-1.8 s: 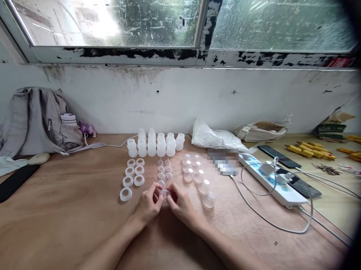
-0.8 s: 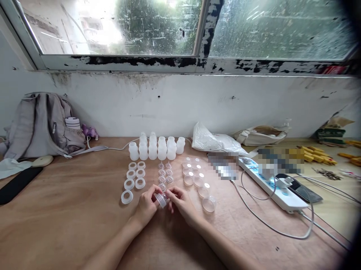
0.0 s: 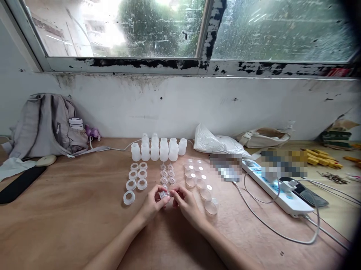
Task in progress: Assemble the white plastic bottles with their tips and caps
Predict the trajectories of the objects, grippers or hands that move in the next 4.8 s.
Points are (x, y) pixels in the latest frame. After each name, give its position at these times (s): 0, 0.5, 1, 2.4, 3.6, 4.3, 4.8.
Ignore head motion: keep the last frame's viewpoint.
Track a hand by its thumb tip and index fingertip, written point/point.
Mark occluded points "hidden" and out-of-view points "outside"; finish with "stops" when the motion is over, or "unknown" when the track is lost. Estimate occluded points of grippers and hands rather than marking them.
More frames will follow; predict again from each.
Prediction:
white screw collar with clear tip: (164, 196) (154, 190) (154, 187) (161, 185) (157, 188) (158, 187) (158, 190)
white plastic bottle: (164, 143) (164, 143) (164, 143) (177, 193) (169, 194) (170, 193) (173, 195)
left hand: (170, 197)/(167, 193) (160, 190)/(160, 184) (157, 189)/(158, 183) (157, 184)/(157, 181) (160, 189)/(157, 183) (159, 191)/(159, 180) (160, 195)/(160, 185)
right hand: (172, 191)/(171, 197) (170, 165)/(169, 166) (162, 139)/(166, 136) (169, 189)/(170, 182) (173, 200)/(166, 183) (170, 200)/(169, 183) (171, 198)/(172, 190)

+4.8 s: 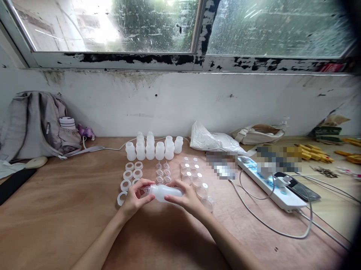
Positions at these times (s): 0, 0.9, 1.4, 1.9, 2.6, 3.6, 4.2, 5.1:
white screw collar with clear tip: (152, 191) (151, 190) (151, 191) (153, 189) (150, 187) (151, 186) (144, 194) (144, 198)
white plastic bottle: (168, 194) (169, 193) (170, 193) (170, 186) (165, 184) (166, 187) (155, 204) (156, 220)
left hand: (154, 195)/(155, 185) (154, 195)/(154, 184) (153, 194)/(154, 185) (152, 186)/(155, 182) (149, 183)/(151, 180) (149, 184)/(149, 175) (149, 187)/(148, 186) (158, 201)/(154, 199)
right hand: (166, 198)/(167, 190) (176, 180)/(171, 185) (179, 177)/(174, 197) (180, 178)/(176, 173) (176, 182)/(173, 172) (171, 192)/(171, 180) (152, 216)/(157, 202) (152, 238)/(152, 228)

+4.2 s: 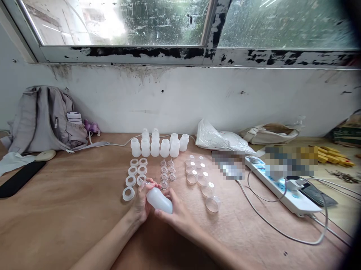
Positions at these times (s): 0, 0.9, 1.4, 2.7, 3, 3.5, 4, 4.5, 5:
white screw collar with clear tip: (149, 191) (149, 194) (157, 179) (156, 173) (170, 184) (173, 185) (173, 187) (170, 202) (171, 204)
white plastic bottle: (160, 201) (161, 217) (160, 199) (155, 192) (161, 202) (161, 199) (158, 197) (155, 199) (155, 202)
clear dome cap: (192, 177) (192, 177) (192, 177) (190, 179) (187, 172) (181, 179) (177, 185) (178, 202) (179, 205)
left hand: (154, 184)/(153, 183) (164, 199)/(159, 196) (162, 190)/(164, 181) (159, 183)/(162, 181) (168, 198)/(170, 189) (166, 195)/(167, 186) (165, 195)/(167, 187) (150, 177)/(155, 190) (150, 177)/(152, 193)
right hand: (157, 213)/(162, 200) (157, 234)/(156, 224) (163, 198)/(156, 196) (180, 184)/(179, 174) (189, 176)/(190, 164) (183, 182)/(181, 171) (182, 182)/(181, 181) (173, 193)/(172, 194) (175, 183)/(170, 195)

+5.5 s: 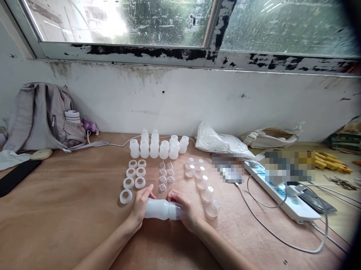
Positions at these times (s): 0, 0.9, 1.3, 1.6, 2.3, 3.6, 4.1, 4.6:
white screw collar with clear tip: (172, 211) (184, 138) (171, 120) (164, 136) stops
white plastic bottle: (157, 209) (171, 145) (167, 128) (163, 142) (165, 139) stops
clear dome cap: (180, 212) (191, 135) (174, 116) (165, 133) stops
white screw collar: (126, 197) (126, 197) (126, 197) (126, 197) (129, 179) (163, 183) (165, 188) (170, 187)
clear silicone tip: (162, 187) (162, 187) (162, 187) (162, 187) (162, 187) (171, 186) (171, 188) (172, 185)
left hand: (153, 185)/(152, 200) (139, 177)/(140, 176) (141, 178)/(144, 180) (141, 178)/(142, 181) (127, 171)/(129, 172) (165, 186)/(164, 179) (169, 194)/(168, 182) (168, 190)/(170, 180)
right hand: (172, 194)/(172, 202) (185, 136)/(189, 128) (169, 118)/(172, 112) (163, 135)/(163, 130) (166, 155)/(164, 155) (173, 191)/(169, 185) (175, 200)/(171, 183) (178, 182)/(176, 181)

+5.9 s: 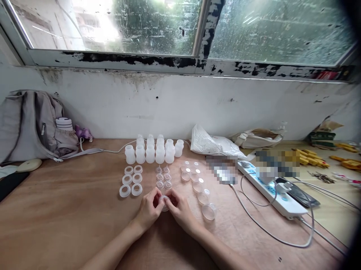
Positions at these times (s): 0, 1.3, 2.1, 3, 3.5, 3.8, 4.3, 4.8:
left hand: (163, 198)/(163, 201) (161, 199)/(161, 192) (162, 198)/(162, 194) (163, 199)/(163, 194) (163, 197)/(162, 198) (163, 197)/(163, 196) (163, 200)/(163, 198) (161, 198)/(161, 196)

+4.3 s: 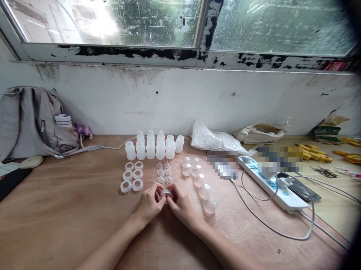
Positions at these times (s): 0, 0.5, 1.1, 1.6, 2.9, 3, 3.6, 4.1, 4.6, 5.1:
white screw collar: (166, 194) (165, 191) (163, 193) (161, 190) (154, 185) (153, 184) (154, 185) (149, 179) (160, 188) (155, 182)
clear silicone tip: (166, 193) (165, 191) (164, 192) (165, 190) (154, 184) (153, 183) (154, 183) (148, 172) (159, 181) (150, 178)
white plastic bottle: (170, 140) (170, 140) (170, 140) (170, 140) (169, 141) (169, 141) (171, 128) (166, 195) (163, 200) (168, 191)
left hand: (164, 195)/(164, 193) (162, 193)/(162, 191) (161, 192)/(163, 188) (165, 193)/(166, 185) (157, 186)/(158, 180) (157, 185)/(158, 179) (157, 184)/(157, 179) (144, 175)/(150, 173) (158, 191)/(159, 182) (158, 184)/(156, 175)
right hand: (169, 196)/(166, 193) (168, 194)/(166, 192) (168, 189)/(168, 189) (168, 189)/(169, 191) (168, 139)/(172, 138) (167, 139)/(172, 139) (173, 123)/(177, 119) (168, 193)/(168, 186) (160, 209)/(157, 191) (166, 199)/(170, 184)

